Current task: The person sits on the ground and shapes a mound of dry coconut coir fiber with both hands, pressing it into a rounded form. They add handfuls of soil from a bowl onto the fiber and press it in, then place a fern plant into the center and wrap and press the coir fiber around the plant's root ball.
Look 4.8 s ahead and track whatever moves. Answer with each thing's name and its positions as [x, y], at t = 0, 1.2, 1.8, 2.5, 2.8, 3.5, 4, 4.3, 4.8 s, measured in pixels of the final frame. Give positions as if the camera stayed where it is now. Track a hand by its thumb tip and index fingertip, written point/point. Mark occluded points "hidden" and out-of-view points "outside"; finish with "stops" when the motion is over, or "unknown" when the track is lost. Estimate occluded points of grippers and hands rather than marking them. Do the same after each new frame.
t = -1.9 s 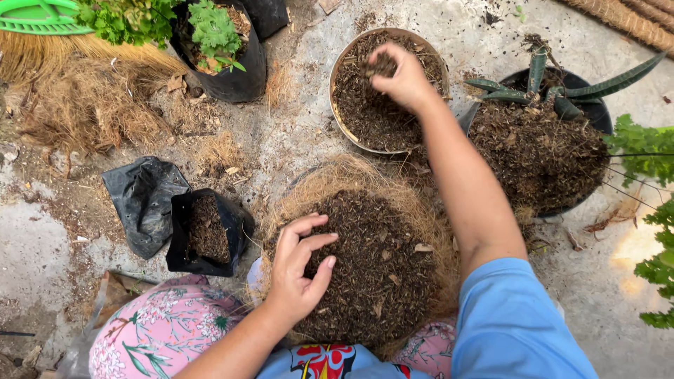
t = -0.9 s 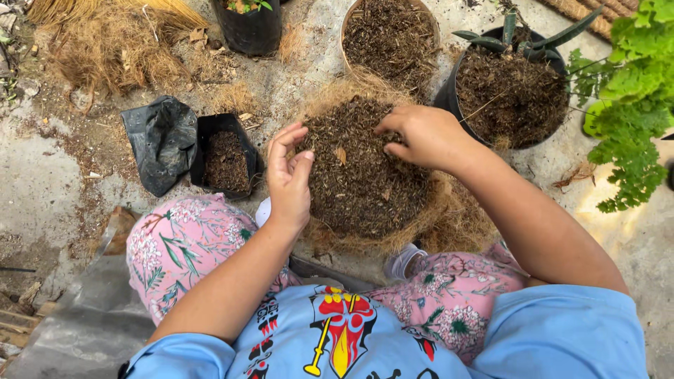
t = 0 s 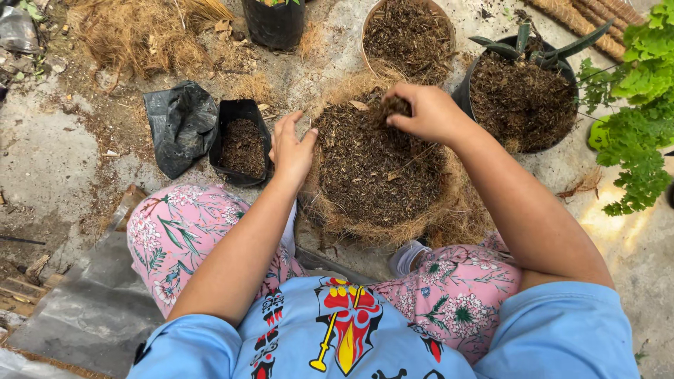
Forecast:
left hand: [316, 127]/[302, 109] [327, 130]/[306, 124] [319, 142]/[304, 138] [364, 180]/[358, 141] [359, 163]/[356, 135] [361, 159]/[368, 135] [375, 175]/[378, 147] [370, 177]/[372, 154] [359, 167]/[359, 150]
right hand: [392, 121]/[388, 102] [385, 169]/[375, 134] [375, 190]/[359, 173] [389, 164]/[380, 140] [389, 142]/[379, 124] [401, 154]/[396, 131] [428, 151]/[422, 142] [440, 154]/[441, 132] [390, 174]/[385, 148]

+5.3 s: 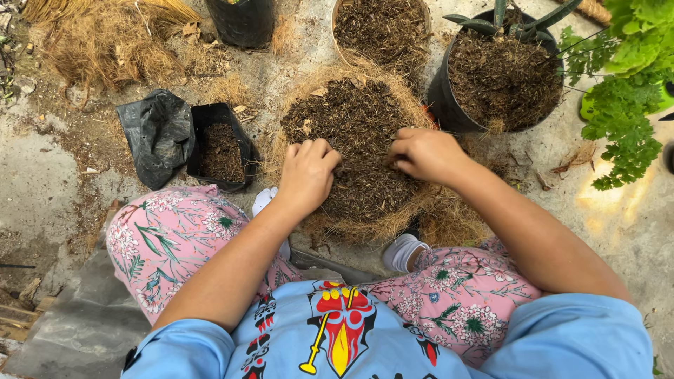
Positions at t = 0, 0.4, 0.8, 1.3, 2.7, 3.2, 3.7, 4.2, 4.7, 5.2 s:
green fern plant with root ball: [596, 67] [596, 67] [596, 67] [596, 67] [596, 67] [596, 67] [596, 67] [596, 67] [596, 67] [576, 75]
left hand: [328, 171]/[337, 161] [351, 188]/[351, 166] [369, 227]/[384, 197] [354, 215]/[364, 198] [331, 171]/[330, 157] [340, 177]/[338, 134] [335, 184]/[337, 171] [342, 196]/[336, 182] [342, 185]/[344, 171] [347, 190]/[353, 181]
right hand: [397, 168]/[393, 158] [407, 139]/[405, 134] [398, 152]/[387, 129] [394, 182]/[375, 163] [392, 158]/[388, 148] [365, 140]/[348, 118] [392, 178]/[380, 158] [378, 205]/[369, 187] [477, 114]/[485, 105] [480, 79]/[541, 69]

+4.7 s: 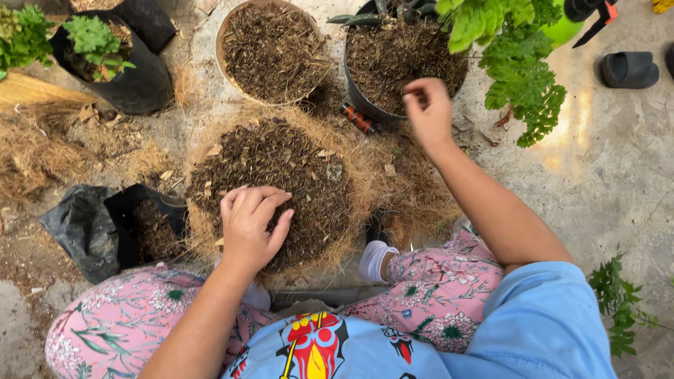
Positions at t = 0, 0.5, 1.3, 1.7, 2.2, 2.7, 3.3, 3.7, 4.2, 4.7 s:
green fern plant with root ball: [490, 51] [466, 39] [470, 43] [451, 42] [478, 29] outside [318, 78] [229, 122] [277, 147] [210, 179]
left hand: [289, 213]/[286, 200] [297, 216]/[299, 206] [300, 221]/[301, 212] [300, 222]/[302, 214] [299, 222]/[301, 213] [292, 204]/[290, 189] [249, 182]/[249, 157] [274, 180]/[258, 164] [284, 182]/[259, 165] [329, 170]/[308, 120]
right hand: [402, 95]/[407, 83] [395, 59]/[450, 29] [397, 74]/[447, 40] [395, 85]/[434, 31] [409, 72]/[447, 20] [421, 43]/outside [323, 135]/[322, 45] [289, 161]/[283, 98] [299, 166]/[297, 82] [292, 166]/[265, 119]

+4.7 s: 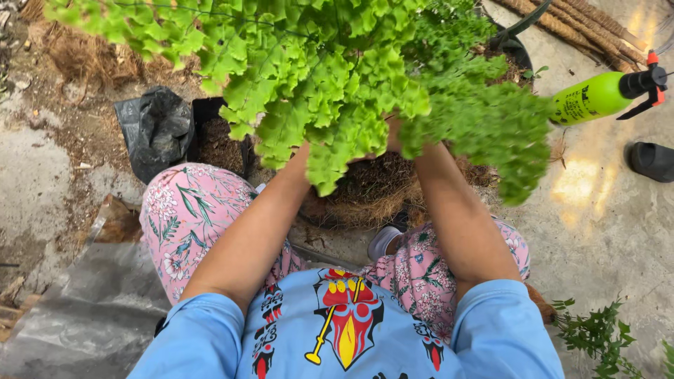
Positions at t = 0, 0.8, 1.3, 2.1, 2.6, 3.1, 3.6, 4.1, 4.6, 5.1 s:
green fern plant with root ball: [342, 89] [330, 80] [305, 79] hidden hidden hidden hidden [278, 76] stops
round coir fiber mound filled with soil: [360, 181] [360, 181] [360, 181] [360, 181] [360, 181] [360, 181] [360, 181] [371, 172] [367, 171] [374, 170]
right hand: [350, 141]/[342, 92] [364, 139]/[378, 92] [358, 155]/[370, 106] [391, 131]/[391, 105] [389, 132]/[390, 125] [460, 123]/[463, 122] [414, 139]/[417, 132] [391, 129]/[403, 131] [381, 140]/[388, 138] [384, 131]/[388, 115]

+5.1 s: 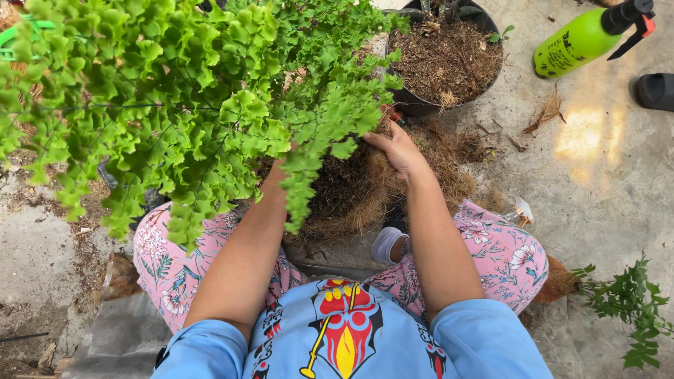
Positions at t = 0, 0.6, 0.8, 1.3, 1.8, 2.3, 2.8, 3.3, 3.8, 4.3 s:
green fern plant with root ball: [242, 105] [247, 97] [249, 101] [250, 100] [266, 96] [240, 95] [233, 103] [234, 114] [238, 113] [246, 105]
round coir fiber mound filled with soil: [339, 179] [326, 186] [322, 189] [319, 189] [324, 201] [320, 193] [309, 202] [313, 200] [312, 207] [318, 194]
right hand: [357, 129]/[360, 111] [361, 142]/[363, 108] [356, 140]/[361, 108] [371, 114]/[349, 104] [344, 133]/[353, 107] [383, 107]/[382, 96] [389, 77]/[384, 81] [459, 43]/[465, 45] [329, 89]/[324, 104] [331, 86]/[324, 91]

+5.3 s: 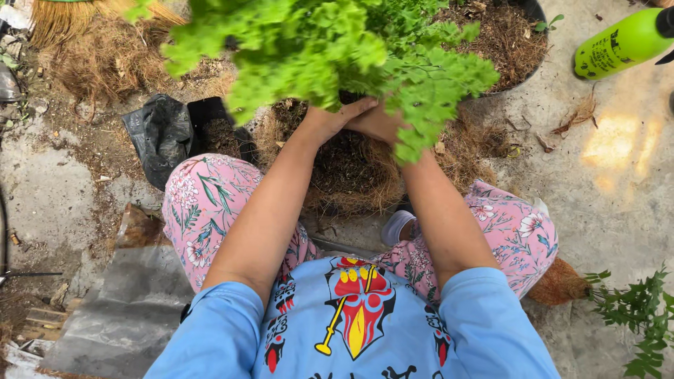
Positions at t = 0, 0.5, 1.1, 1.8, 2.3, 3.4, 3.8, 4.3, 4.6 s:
green fern plant with root ball: [348, 63] [433, 67] [458, 52] [459, 57] [457, 59] [442, 60] [442, 49] [432, 45] [436, 43]
round coir fiber mound filled with soil: [342, 158] [347, 131] [348, 131] [354, 133] [355, 140] [355, 153] [356, 154] [354, 155] [345, 146]
left hand: [384, 99]/[352, 65] [315, 66]/[288, 43] [302, 79]/[303, 68] [336, 81]/[331, 60] [349, 90]/[339, 55] [344, 104]/[356, 66] [358, 107]/[364, 81] [359, 99]/[353, 55] [304, 86]/[317, 71]
right hand: [334, 121]/[345, 83] [346, 95]/[369, 55] [360, 111]/[383, 77] [360, 122]/[379, 92] [360, 126]/[376, 81] [354, 125]/[366, 82] [353, 123]/[373, 67] [348, 118]/[357, 74] [355, 110]/[357, 74]

